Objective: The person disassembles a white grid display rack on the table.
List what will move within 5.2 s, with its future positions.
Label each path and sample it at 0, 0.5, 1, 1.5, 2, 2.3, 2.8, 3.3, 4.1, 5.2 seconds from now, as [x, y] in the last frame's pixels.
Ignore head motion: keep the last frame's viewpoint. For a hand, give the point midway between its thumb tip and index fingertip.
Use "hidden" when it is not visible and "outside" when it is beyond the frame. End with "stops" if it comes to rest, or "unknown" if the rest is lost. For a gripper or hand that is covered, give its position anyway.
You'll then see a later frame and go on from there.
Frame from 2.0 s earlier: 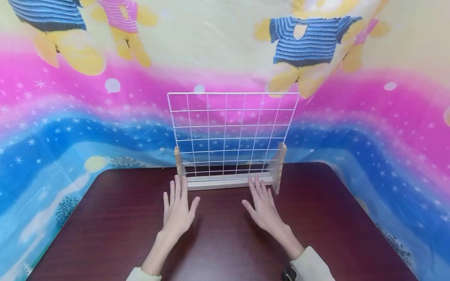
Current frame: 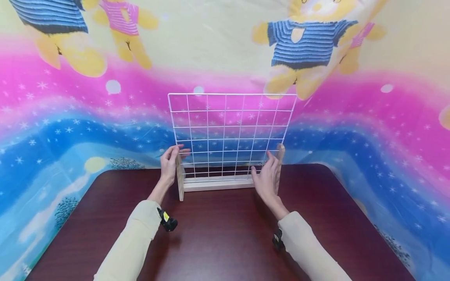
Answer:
right hand: [264, 159] [262, 155] [261, 154] [260, 153] [258, 155] [258, 154] [257, 154] [257, 152] [257, 149] [257, 147]

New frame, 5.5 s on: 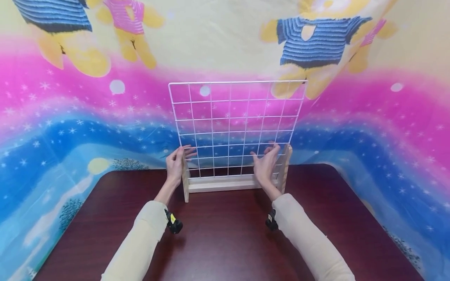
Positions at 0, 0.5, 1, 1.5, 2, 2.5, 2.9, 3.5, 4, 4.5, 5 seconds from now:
white wire grid panel: [237, 132] [237, 131] [237, 130] [237, 127] [237, 124] [238, 122] [237, 121] [238, 117] [238, 116] [238, 113] [238, 110]
right hand: [263, 147] [263, 146] [263, 145] [264, 143] [265, 141] [265, 139] [265, 137] [266, 135] [266, 134] [267, 132] [267, 129]

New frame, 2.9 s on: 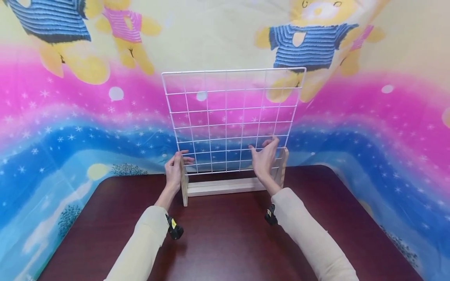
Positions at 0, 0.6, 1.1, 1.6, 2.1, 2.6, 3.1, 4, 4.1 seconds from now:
white wire grid panel: [233, 124] [235, 121] [235, 120] [234, 117] [235, 114] [236, 111] [236, 108] [237, 106] [238, 104]
right hand: [262, 140] [262, 138] [262, 137] [263, 134] [263, 132] [264, 129] [264, 126] stops

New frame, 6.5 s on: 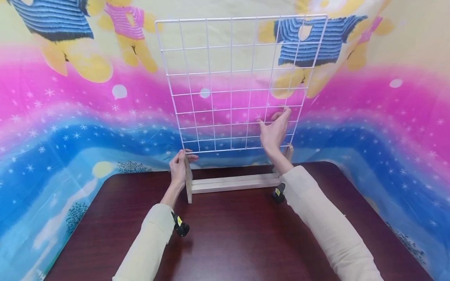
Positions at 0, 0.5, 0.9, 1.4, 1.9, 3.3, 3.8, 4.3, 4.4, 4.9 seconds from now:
white wire grid panel: [241, 91] [243, 89] [245, 91] [248, 95] [251, 101] [267, 122] [269, 131] [276, 136] [277, 137] [279, 143]
wooden rack stand: [236, 183] [236, 183] [235, 183] [235, 184] [236, 183] [233, 187] [231, 189] [230, 190] stops
left hand: [189, 151] [189, 150] [189, 152] [190, 151] [190, 152] [185, 159] [183, 163] [185, 168] [185, 169] [182, 173]
right hand: [271, 111] [273, 110] [275, 112] [278, 117] [281, 123] [296, 142] [299, 148] [306, 152] [307, 154] [309, 158]

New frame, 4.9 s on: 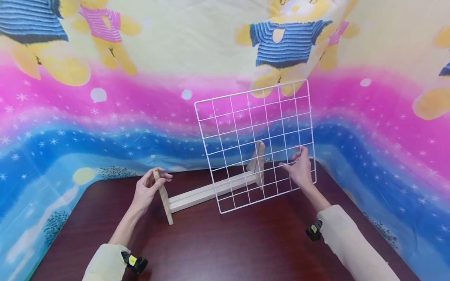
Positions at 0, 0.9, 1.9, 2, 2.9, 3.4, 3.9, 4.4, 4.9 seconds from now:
white wire grid panel: [262, 142] [265, 159] [268, 180] [269, 182] [268, 195] [269, 199] [269, 206] [263, 211] [259, 215]
wooden rack stand: [213, 191] [206, 196] [198, 198] [198, 198] [190, 200] [188, 202] [183, 205] [177, 207] [174, 207]
left hand: [166, 175] [157, 183] [148, 190] [147, 190] [140, 195] [138, 198] [132, 205] [122, 213] [119, 216]
right hand: [290, 155] [298, 165] [302, 174] [302, 176] [300, 185] [300, 186] [297, 190] [290, 193] [284, 196]

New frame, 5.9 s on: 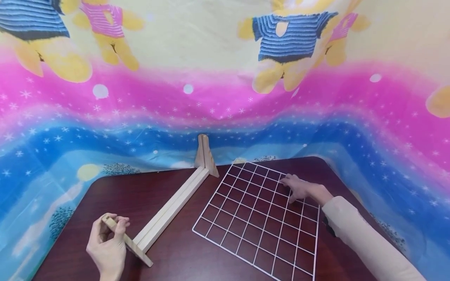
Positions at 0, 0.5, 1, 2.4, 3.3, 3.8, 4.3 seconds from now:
left hand: [121, 218] [121, 220] [123, 220] [124, 226] [123, 230] [124, 232] [125, 234]
right hand: [286, 193] [286, 192] [283, 193] [278, 250] stops

